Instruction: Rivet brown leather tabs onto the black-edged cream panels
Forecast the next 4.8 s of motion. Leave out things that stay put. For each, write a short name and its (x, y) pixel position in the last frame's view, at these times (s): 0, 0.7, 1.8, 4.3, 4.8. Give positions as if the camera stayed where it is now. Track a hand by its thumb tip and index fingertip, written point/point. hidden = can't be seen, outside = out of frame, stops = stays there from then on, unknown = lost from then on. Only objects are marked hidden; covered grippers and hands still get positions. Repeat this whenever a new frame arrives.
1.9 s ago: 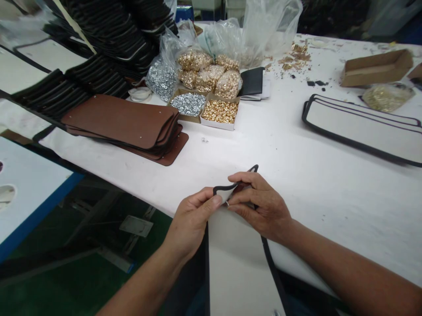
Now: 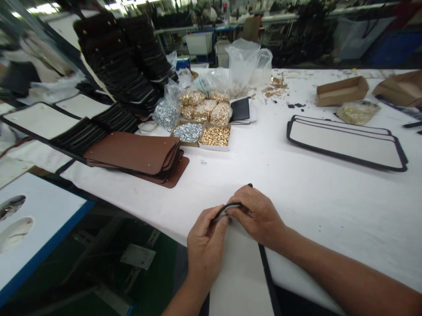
brown and cream black-edged panel: (239, 268) (199, 240) (124, 155) (129, 154) (129, 154)
brown and cream black-edged panel: (346, 144) (346, 144) (346, 144) hidden (234, 212)
left hand: (226, 218)/(226, 207) (203, 222)/(205, 222) (114, 181)/(106, 162) (210, 214)/(209, 212) (187, 206)/(177, 188)
right hand: (229, 209)/(230, 210) (270, 206)/(267, 185) (241, 195)/(238, 204) unknown

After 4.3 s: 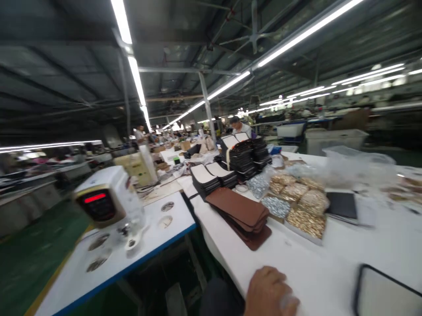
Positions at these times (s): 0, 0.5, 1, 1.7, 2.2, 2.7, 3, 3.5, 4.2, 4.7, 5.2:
brown and cream black-edged panel: hidden (324, 298) (283, 269) (284, 275) outside (363, 300) (366, 298) (377, 303) (360, 284) (351, 264) (347, 264)
left hand: (299, 295)/(296, 294) (274, 268)/(265, 246) unknown

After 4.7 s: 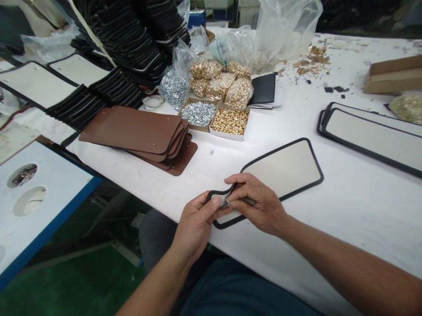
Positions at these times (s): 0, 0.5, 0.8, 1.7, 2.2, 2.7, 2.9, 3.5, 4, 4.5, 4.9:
brown and cream black-edged panel: (272, 178) (270, 180) (272, 183) (277, 186) (283, 189) (288, 203) (286, 203) (290, 208) (293, 207) (293, 207) (289, 207)
left hand: (221, 196)/(225, 198) (221, 197)/(226, 199) (221, 198)/(226, 199) (226, 203)/(227, 199) (226, 200)/(228, 195) (227, 197)/(228, 192) (229, 200)/(228, 194) (227, 217)/(231, 218) (235, 220)/(239, 215) (234, 222)/(242, 218) (232, 214)/(238, 211)
right hand: (231, 203)/(229, 203) (227, 202)/(226, 203) (227, 200)/(227, 201) (229, 198)/(227, 200) (230, 198)/(229, 197) (233, 196)/(228, 200) (236, 194)/(235, 196) (253, 223)/(249, 227) (255, 227)/(251, 229) (255, 226)/(254, 227) (246, 217)/(245, 219)

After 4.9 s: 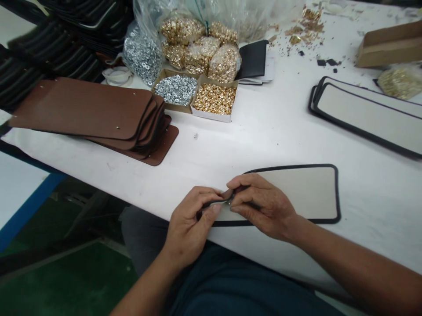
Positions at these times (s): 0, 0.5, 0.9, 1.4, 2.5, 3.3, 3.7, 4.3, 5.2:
brown and cream black-edged panel: (280, 193) (270, 192) (269, 193) (269, 192) (268, 196) (212, 225) (193, 235) (173, 275) (225, 284)
left hand: (218, 206)/(225, 201) (213, 198)/(216, 205) (214, 198)/(217, 202) (213, 198)/(217, 203) (210, 199)/(214, 193) (147, 215)/(161, 202) (116, 207)/(129, 190) (117, 200)/(133, 190) (211, 211)/(219, 205)
right hand: (234, 208)/(233, 211) (221, 203)/(221, 205) (221, 201)/(220, 204) (220, 199)/(221, 201) (218, 192)/(214, 192) (193, 136)/(188, 132) (190, 139)/(189, 136) (207, 130)/(209, 136) (252, 233)/(246, 238)

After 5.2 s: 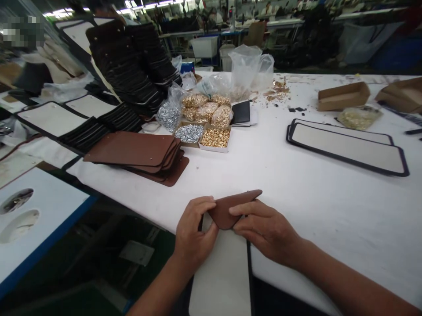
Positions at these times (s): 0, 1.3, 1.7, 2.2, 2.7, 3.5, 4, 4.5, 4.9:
brown and cream black-edged panel: (222, 268) (222, 250) (220, 249) (219, 253) (218, 252) (219, 243) (233, 229) (246, 216) (256, 206)
left hand: (213, 214)/(217, 205) (215, 207)/(221, 204) (210, 202)/(216, 201) (210, 201)/(213, 207) (212, 202)/(216, 201) (208, 206)/(206, 195) unknown
right hand: (242, 228)/(238, 232) (223, 211)/(219, 213) (220, 206)/(216, 206) (218, 205)/(216, 206) (219, 201)/(221, 189) (225, 188)/(225, 185) (195, 168)/(198, 166) (195, 174)/(194, 177) (222, 190)/(219, 192)

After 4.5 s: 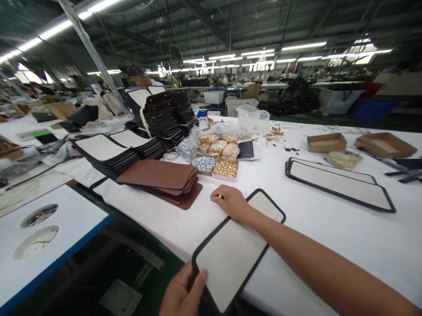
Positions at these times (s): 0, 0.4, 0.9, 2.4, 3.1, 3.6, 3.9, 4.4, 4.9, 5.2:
brown and cream black-edged panel: (260, 237) (268, 228) (278, 220) (272, 219) (270, 218) (266, 215) (264, 217) stops
right hand: (213, 197)/(212, 200) (238, 212)/(235, 213) (246, 233)/(241, 231) (243, 238)/(241, 238) (243, 240)/(241, 241) (237, 231)/(235, 231) (236, 227)/(235, 228) (231, 229)/(230, 228) (231, 226)/(232, 225) (231, 225)/(230, 218)

